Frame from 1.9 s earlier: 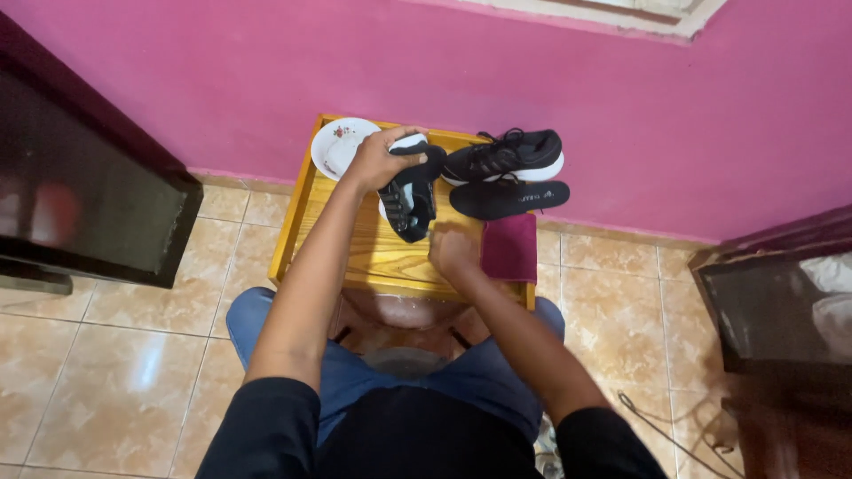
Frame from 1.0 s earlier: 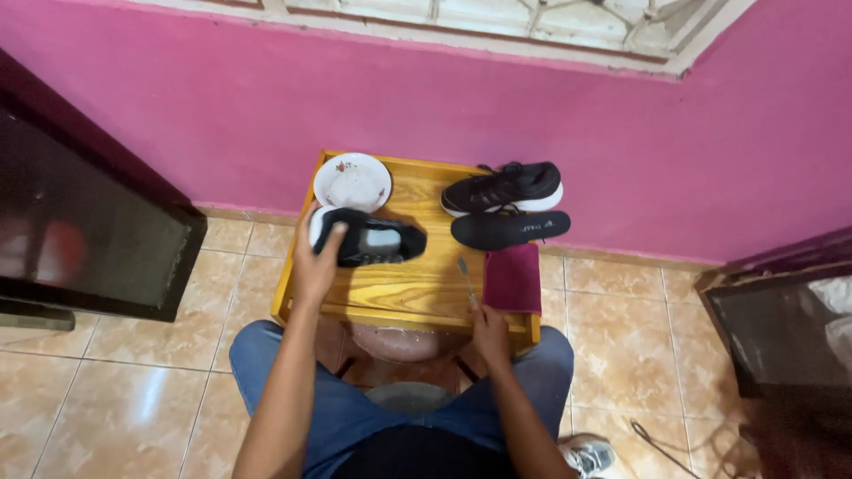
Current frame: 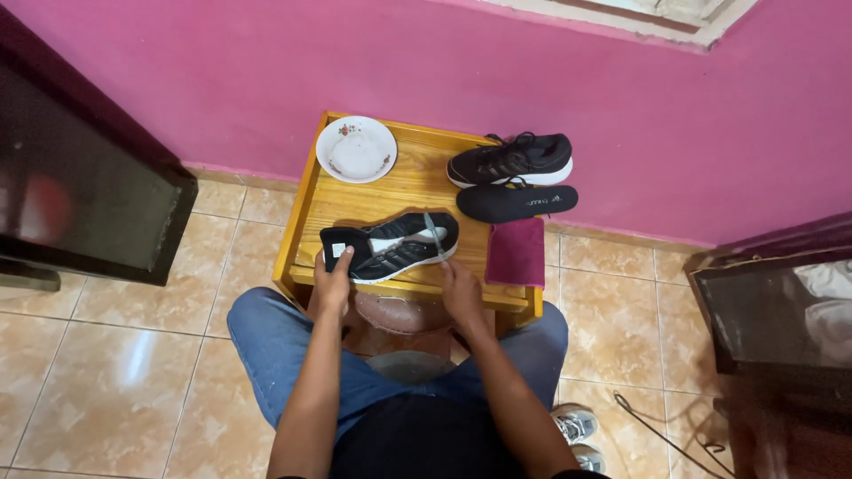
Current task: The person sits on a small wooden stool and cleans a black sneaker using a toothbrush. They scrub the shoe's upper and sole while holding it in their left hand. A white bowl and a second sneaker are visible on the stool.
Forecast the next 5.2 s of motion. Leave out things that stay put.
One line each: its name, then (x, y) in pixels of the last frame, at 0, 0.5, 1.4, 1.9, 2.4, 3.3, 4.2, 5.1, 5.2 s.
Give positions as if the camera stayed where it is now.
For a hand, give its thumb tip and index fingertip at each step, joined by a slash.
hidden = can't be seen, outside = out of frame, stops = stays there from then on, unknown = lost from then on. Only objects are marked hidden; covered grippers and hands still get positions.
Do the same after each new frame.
unlaced black sneaker with white sole: (391, 246) (388, 249) (390, 254) (383, 250) (381, 262) (393, 228) stops
toothbrush: (437, 242) (442, 230) (497, 234) hidden hidden (429, 265) (406, 279) (411, 279) (423, 267)
left hand: (348, 250)/(322, 249) (347, 253)/(324, 251) (346, 255)/(325, 255) (337, 253)/(316, 255) (344, 253)/(320, 255) (406, 201)/(396, 166) (414, 191)/(411, 160) (409, 183)/(405, 154) (411, 183)/(407, 155)
right hand: (446, 261)/(441, 264) (450, 249)/(442, 254) (481, 254)/(478, 276) unknown

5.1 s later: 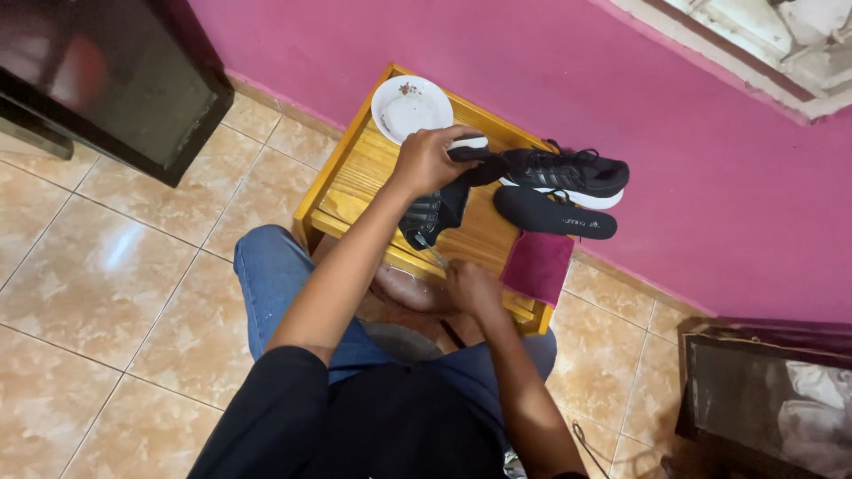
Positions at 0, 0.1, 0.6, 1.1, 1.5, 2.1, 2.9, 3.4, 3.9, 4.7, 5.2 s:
toothbrush: (437, 255) (454, 247) (436, 241) (438, 246) (452, 238) (447, 243) (445, 249) (443, 252) (443, 243) (447, 247) (449, 249)
left hand: (475, 161)/(481, 130) (476, 162)/(483, 132) (485, 170)/(493, 140) (481, 166)/(488, 139) (477, 165)/(483, 134) (476, 159)/(479, 129) (488, 174)/(494, 146) (482, 164)/(486, 137) (478, 163)/(482, 133) (474, 157)/(477, 126) (465, 149)/(459, 123)
right hand: (450, 266)/(450, 271) (460, 256)/(459, 252) (450, 249)/(446, 238) (447, 246)/(449, 249) (459, 242)/(459, 245) (452, 251)/(449, 255) (457, 234)/(456, 245) (447, 253)/(438, 260) (451, 257)/(450, 259) (447, 247)/(454, 249) (460, 254)/(455, 250)

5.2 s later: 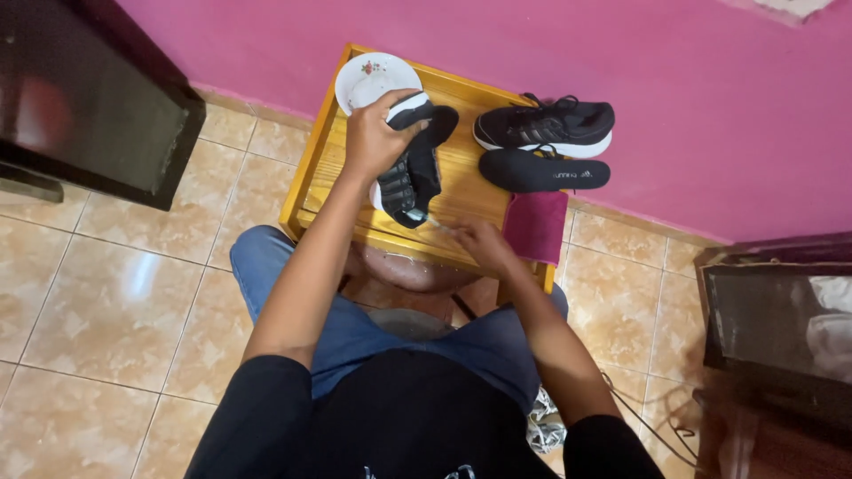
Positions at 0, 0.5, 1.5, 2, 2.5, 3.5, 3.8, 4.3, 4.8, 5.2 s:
unlaced black sneaker with white sole: (410, 162) (415, 165) (409, 159) (414, 161) (406, 158) (409, 160) (409, 158) (421, 174) (425, 177) (419, 170)
toothbrush: (438, 225) (420, 232) (419, 235) (426, 234) (434, 228) (433, 227) (452, 237) (429, 226) (432, 218) (449, 229)
left hand: (428, 119)/(418, 93) (442, 129)/(439, 96) (428, 119)/(419, 92) (437, 121)/(428, 92) (428, 115)/(416, 89) (427, 120)/(418, 88) (428, 120)/(421, 88) (449, 136)/(448, 103) (457, 140)/(456, 109) (448, 133)/(447, 100)
right hand: (450, 228)/(444, 225) (426, 239)/(422, 231) (428, 247)/(423, 242) (438, 247)/(432, 238) (444, 242)/(442, 237) (444, 239)/(442, 233) (463, 251)/(462, 247) (439, 232)/(441, 232) (438, 220)/(440, 220) (463, 237)/(464, 234)

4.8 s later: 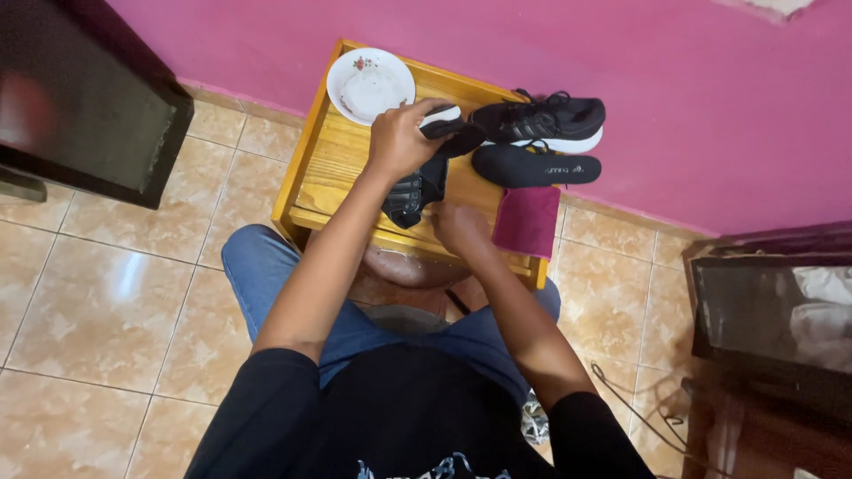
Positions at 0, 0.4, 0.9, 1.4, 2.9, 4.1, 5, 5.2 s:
unlaced black sneaker with white sole: (421, 173) (414, 166) (401, 155) (399, 149) (400, 155) (396, 154) (399, 155) (415, 165)
toothbrush: (427, 214) (444, 225) (419, 230) (446, 213) (426, 225) (415, 230) (423, 227) (417, 219)
left hand: (452, 135)/(451, 104) (443, 128)/(441, 96) (417, 109)/(406, 83) (411, 105)/(398, 80) (411, 114)/(402, 79) (406, 109)/(394, 82) (419, 115)/(409, 83) (437, 125)/(434, 92)
right hand: (433, 216)/(435, 216) (459, 232)/(459, 230) (437, 245)/(439, 252) (454, 236)/(455, 244) (439, 243)/(441, 251) (430, 248)/(430, 255) (437, 244)/(439, 251) (424, 231)/(427, 234)

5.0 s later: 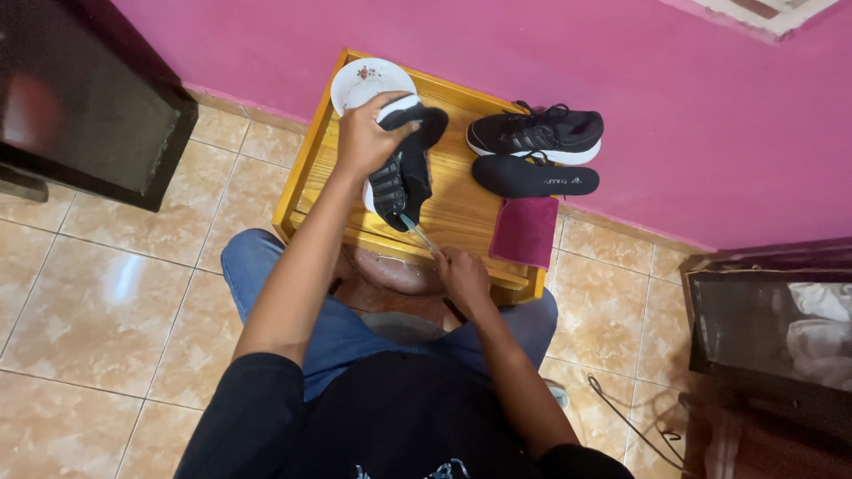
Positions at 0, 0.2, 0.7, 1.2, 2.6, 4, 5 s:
unlaced black sneaker with white sole: (401, 164) (416, 173) (414, 170) (417, 169) (415, 172) (407, 171) (396, 207)
toothbrush: (422, 236) (417, 227) (423, 233) (427, 230) (419, 233) (454, 231) (435, 234)
left hand: (421, 125)/(412, 94) (438, 136)/(436, 103) (440, 134)/(437, 101) (436, 129)/(433, 97) (435, 131)/(431, 97) (397, 162)/(381, 127) (361, 230)/(354, 189)
right hand: (436, 253)/(438, 259) (423, 239)/(426, 242) (436, 241)/(439, 243) (438, 240)/(430, 230) (428, 249)/(436, 249) (469, 253)/(465, 244) (444, 243)/(435, 235)

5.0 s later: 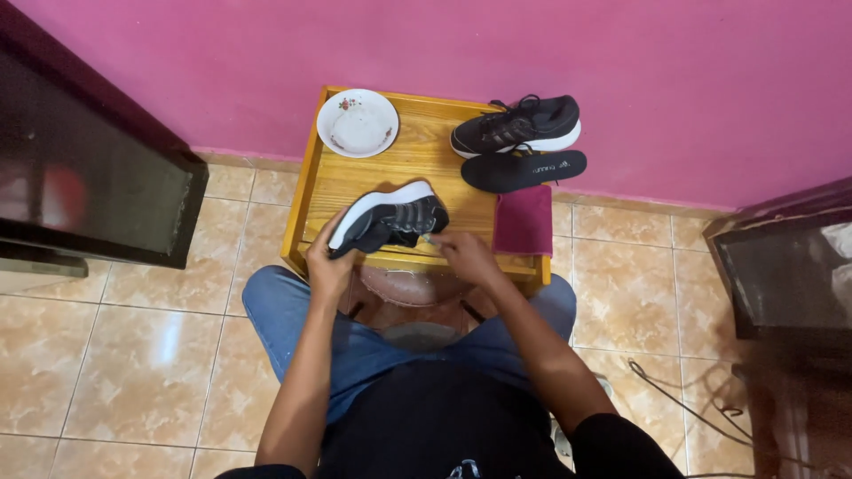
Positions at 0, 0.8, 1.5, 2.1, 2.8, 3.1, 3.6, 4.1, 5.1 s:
unlaced black sneaker with white sole: (387, 220) (391, 206) (389, 199) (391, 198) (389, 195) (392, 200) (392, 197) (389, 198) (377, 209)
toothbrush: (433, 239) (454, 211) (443, 207) (448, 204) (451, 196) (451, 213) (456, 197) (452, 208) (441, 224)
left hand: (360, 247)/(345, 209) (360, 233)/(341, 217) (368, 228)/(343, 209) (362, 228)/(346, 217) (354, 219)/(344, 217) (353, 217)/(344, 216) (350, 215)/(343, 216) (347, 214)/(342, 217) (351, 227)/(340, 218)
right hand: (442, 246)/(433, 241) (457, 228)/(452, 228) (454, 227)/(448, 226) (460, 226)/(451, 220) (464, 218)/(455, 214) (456, 224)/(452, 225) (465, 218)/(463, 223) (463, 235)/(453, 217) (445, 228)/(443, 231)

